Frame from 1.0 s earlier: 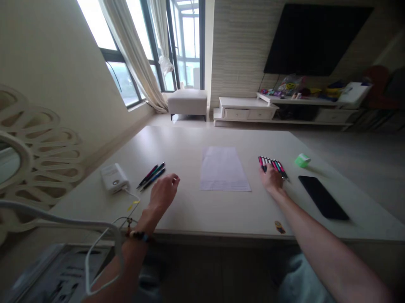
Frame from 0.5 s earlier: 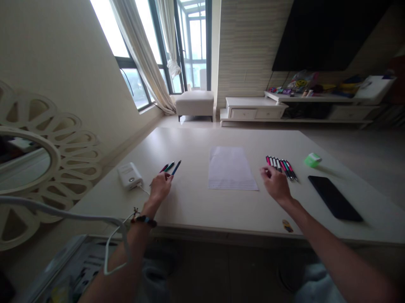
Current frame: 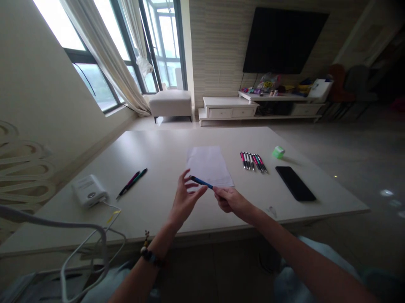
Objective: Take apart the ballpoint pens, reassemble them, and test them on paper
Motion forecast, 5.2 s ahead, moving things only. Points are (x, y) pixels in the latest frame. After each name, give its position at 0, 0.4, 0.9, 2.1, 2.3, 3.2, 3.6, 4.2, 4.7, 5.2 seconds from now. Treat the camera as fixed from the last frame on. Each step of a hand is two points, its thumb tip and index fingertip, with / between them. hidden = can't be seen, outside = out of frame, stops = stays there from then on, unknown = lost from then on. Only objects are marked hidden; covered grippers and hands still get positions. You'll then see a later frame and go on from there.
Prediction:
blue ballpoint pen: (204, 183) (217, 198) (214, 200) (216, 196) (216, 199) (215, 194) (215, 200) (215, 194) (209, 192) (212, 197)
left hand: (208, 188)/(201, 175) (211, 198)/(214, 197) (213, 201)/(212, 204) (210, 198)/(214, 196) (213, 202)/(214, 202) (216, 198)/(216, 206) (214, 202)/(216, 215) (215, 199)/(215, 203) (210, 196)/(211, 199) (212, 199)/(212, 204)
right hand: (214, 187)/(221, 199) (222, 193)/(221, 206) (217, 199)/(219, 209) (216, 190)/(220, 203) (216, 193)/(225, 206) (217, 185)/(224, 200) (215, 188)/(225, 209) (218, 183)/(225, 198) (216, 184)/(217, 200) (213, 199)/(214, 203)

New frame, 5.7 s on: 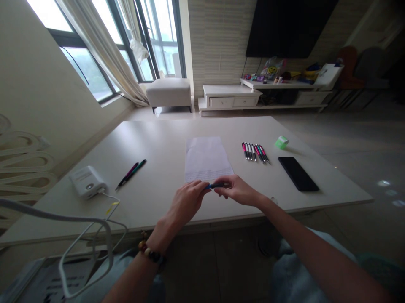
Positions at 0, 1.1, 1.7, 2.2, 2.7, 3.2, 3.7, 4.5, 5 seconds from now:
blue ballpoint pen: (212, 186) (211, 186) (210, 186) (211, 187) (210, 187) (211, 185) (210, 185) (210, 194) (208, 194)
left hand: (209, 190)/(212, 188) (209, 190)/(210, 188) (209, 190)/(209, 188) (209, 190)/(209, 188) (208, 189)/(209, 188) (207, 188)/(208, 186) (207, 189)/(209, 186) (208, 196)/(208, 200) (204, 194)/(205, 196)
right hand: (214, 189)/(214, 192) (211, 187)/(212, 189) (211, 186)/(214, 191) (212, 183)/(214, 191) (212, 186)/(213, 191) (213, 182)/(214, 190) (211, 189)/(214, 185) (211, 191)/(217, 201) (210, 189)/(209, 202)

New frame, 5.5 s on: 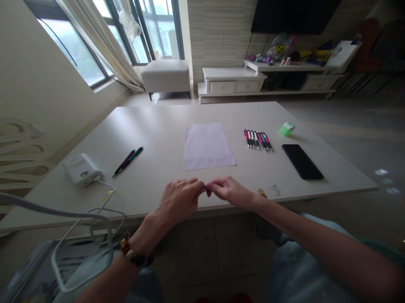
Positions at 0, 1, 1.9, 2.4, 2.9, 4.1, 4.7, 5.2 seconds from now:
blue ballpoint pen: (206, 187) (215, 169) (213, 166) (215, 168) (211, 183) (208, 172) (205, 177) (205, 178)
left hand: (201, 190)/(203, 195) (215, 175)/(215, 176) (211, 173)/(213, 167) (217, 173)/(216, 183) (214, 178)/(217, 189) (203, 175)/(205, 183) (196, 178)/(201, 185) (192, 183)/(200, 186)
right hand: (207, 187)/(210, 198) (214, 161)/(223, 177) (213, 156)/(220, 177) (214, 159)/(221, 175) (211, 166)/(217, 186) (212, 164)/(217, 174) (209, 174)/(212, 180) (207, 174)/(210, 184)

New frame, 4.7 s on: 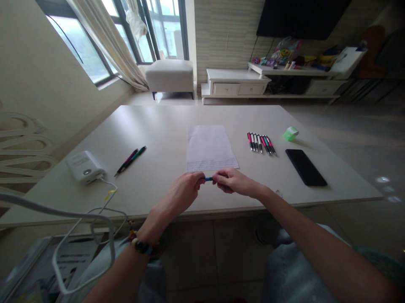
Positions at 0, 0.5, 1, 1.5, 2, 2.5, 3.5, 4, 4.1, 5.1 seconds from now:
blue ballpoint pen: (208, 179) (208, 180) (207, 179) (207, 179) (208, 181) (207, 179) (206, 175) (205, 174) (205, 172) (205, 169)
left hand: (199, 180)/(204, 187) (194, 185)/(203, 189) (194, 184)/(202, 187) (196, 183)/(203, 187) (194, 185)/(204, 188) (194, 183)/(202, 187) (199, 178)/(205, 179) (197, 176)/(203, 176) (197, 175)/(202, 174) (198, 172)/(201, 170)
right hand: (212, 176)/(215, 183) (210, 177)/(213, 187) (210, 180)/(212, 183) (209, 180)/(210, 183) (210, 179)/(211, 186) (210, 180)/(209, 182) (212, 174)/(212, 179) (214, 170)/(216, 177) (214, 168)/(216, 174) (221, 159)/(229, 170)

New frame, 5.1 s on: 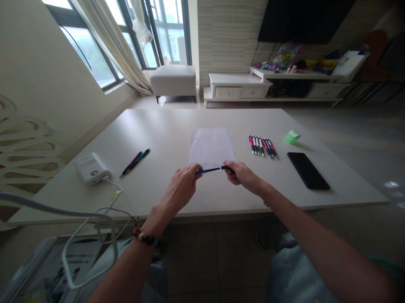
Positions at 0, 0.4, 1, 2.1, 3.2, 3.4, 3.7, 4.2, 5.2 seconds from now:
blue ballpoint pen: (208, 171) (208, 170) (211, 172) (209, 174) (215, 171) (213, 172) (216, 169) (217, 173) (208, 170)
left hand: (200, 174)/(203, 172) (201, 174)/(205, 170) (204, 176)/(208, 173) (200, 175)/(204, 173) (212, 177)/(214, 180) (210, 176)/(213, 176) (208, 178)/(214, 169) (216, 176)/(217, 185) (204, 175)/(207, 175)
right hand: (223, 162)/(231, 172) (223, 163)/(224, 173) (219, 166)/(221, 179) (219, 170)/(218, 178) (217, 163)/(218, 179) (215, 163)/(217, 180) (218, 161)/(219, 176) (217, 166)/(222, 180) (214, 167)/(217, 175)

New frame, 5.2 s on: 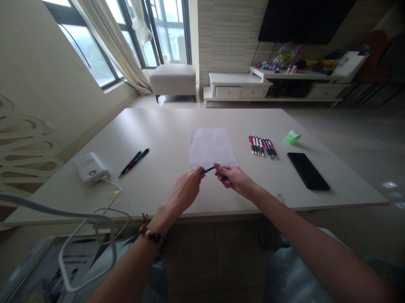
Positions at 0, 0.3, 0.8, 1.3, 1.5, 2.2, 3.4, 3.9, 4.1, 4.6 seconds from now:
left hand: (203, 175)/(206, 176) (205, 176)/(209, 175) (203, 176)/(208, 173) (202, 177)/(208, 174) (201, 177)/(208, 174) (200, 175)/(205, 173) (213, 172)/(212, 178) (215, 175)/(215, 180) (212, 176)/(212, 181) (210, 175)/(211, 182)
right hand: (214, 167)/(216, 176) (213, 167)/(215, 176) (214, 168)/(216, 177) (215, 169)/(218, 178) (215, 169)/(218, 177) (218, 167)/(219, 172) (226, 169)/(231, 173) (218, 158)/(217, 163) (223, 163)/(223, 167) (232, 163)/(231, 167)

